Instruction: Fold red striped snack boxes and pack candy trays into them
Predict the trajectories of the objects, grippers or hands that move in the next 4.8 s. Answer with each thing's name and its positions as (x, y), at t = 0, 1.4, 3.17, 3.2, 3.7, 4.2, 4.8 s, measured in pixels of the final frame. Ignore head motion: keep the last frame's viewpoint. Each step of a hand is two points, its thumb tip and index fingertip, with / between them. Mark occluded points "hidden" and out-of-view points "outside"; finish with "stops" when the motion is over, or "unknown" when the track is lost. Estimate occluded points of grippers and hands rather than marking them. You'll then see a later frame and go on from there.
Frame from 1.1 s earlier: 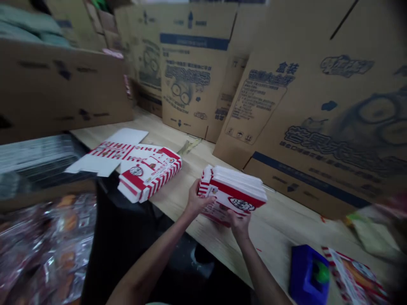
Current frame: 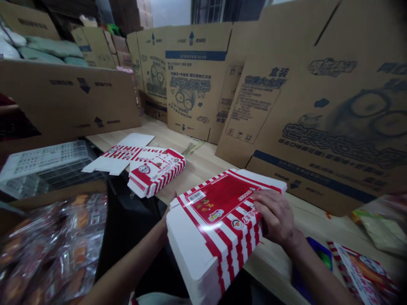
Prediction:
large stack of flat red striped boxes: (221, 222) (200, 233) (184, 187) (183, 187) (179, 186) (172, 179) (155, 161)
right hand: (255, 214)/(249, 209) (202, 213)/(203, 205) (189, 186)/(191, 185) (188, 186)/(190, 185) (185, 188)/(186, 189) (179, 182)/(180, 180) (161, 160)/(162, 166)

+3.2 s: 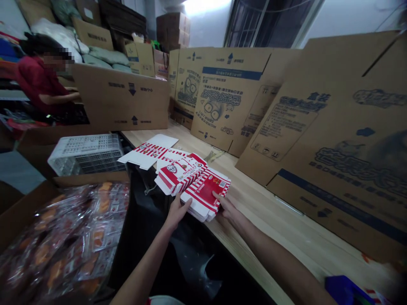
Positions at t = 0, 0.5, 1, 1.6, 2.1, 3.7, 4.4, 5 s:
large stack of flat red striped boxes: (206, 193) (204, 191) (201, 183) (184, 163) (191, 162) (186, 164) (195, 168) (201, 192)
right hand: (212, 192)/(212, 192) (209, 194)/(209, 195) (207, 187)/(207, 185) (189, 164)/(189, 169) (203, 186)/(203, 198) (197, 158)/(196, 161) (202, 170)/(203, 168) (206, 192)/(205, 190)

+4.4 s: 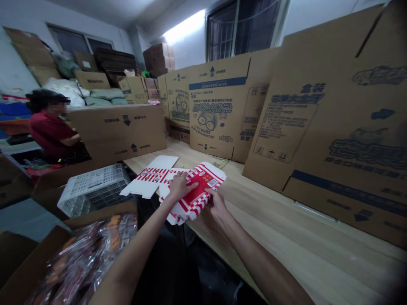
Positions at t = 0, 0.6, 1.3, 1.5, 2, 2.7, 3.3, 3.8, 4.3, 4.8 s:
large stack of flat red striped boxes: (197, 189) (208, 215) (200, 206) (199, 205) stops
single red striped snack box: hidden hidden hidden hidden hidden (231, 290) (236, 290) outside (326, 293) (315, 271)
left hand: (197, 182)/(187, 175) (219, 219)/(216, 205) (209, 222)/(202, 191) (212, 226)/(204, 196) (210, 226)/(201, 191) (227, 237)/(225, 226) (240, 250)/(239, 253) outside/(300, 270) outside/(311, 267) (285, 292)/(295, 244)
right hand: (204, 190)/(206, 187) (214, 214)/(212, 211) (225, 226)/(228, 231) (219, 208)/(221, 208) (209, 192)/(213, 193) (235, 239)/(240, 227) (271, 267)/(267, 259) outside (380, 294)/(374, 301) (366, 292)/(345, 272)

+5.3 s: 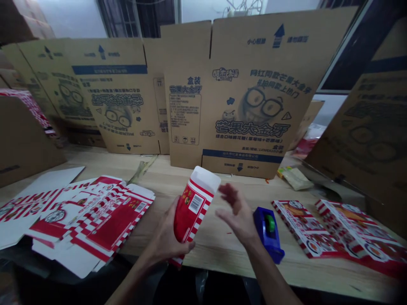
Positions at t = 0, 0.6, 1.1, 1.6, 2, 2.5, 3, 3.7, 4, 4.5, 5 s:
single red striped snack box: (191, 213) (201, 221) (195, 219) (202, 219) (199, 233) (195, 231) (197, 246) (211, 281) (211, 287) (211, 289) (211, 291)
left hand: (189, 238)/(179, 197) (195, 217)/(191, 210) (187, 210)/(190, 211) (191, 223)/(197, 223) (189, 207)/(192, 208) (185, 208)/(186, 208) (189, 215)/(191, 215) (198, 236)/(201, 230) (200, 233)/(205, 233) (198, 236)/(198, 241) (199, 234)/(203, 235)
right hand: (212, 211)/(220, 186) (211, 216)/(206, 202) (211, 213)/(204, 208) (216, 205)/(213, 205) (211, 215)/(208, 216) (208, 219)/(206, 225) (220, 233)/(223, 225) (227, 236)/(224, 233) (227, 237)/(225, 243) (228, 241)/(227, 233) (225, 241)/(225, 242)

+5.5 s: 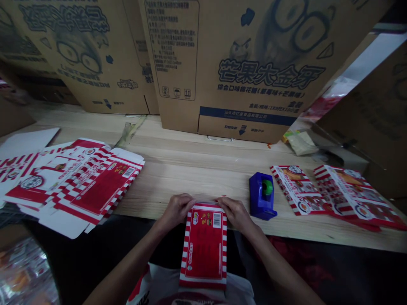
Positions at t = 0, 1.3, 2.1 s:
left hand: (195, 202)/(196, 210) (201, 202)/(195, 210) (206, 207)/(206, 210)
right hand: (219, 204)/(215, 206) (222, 206)/(226, 211) (276, 207)/(275, 207)

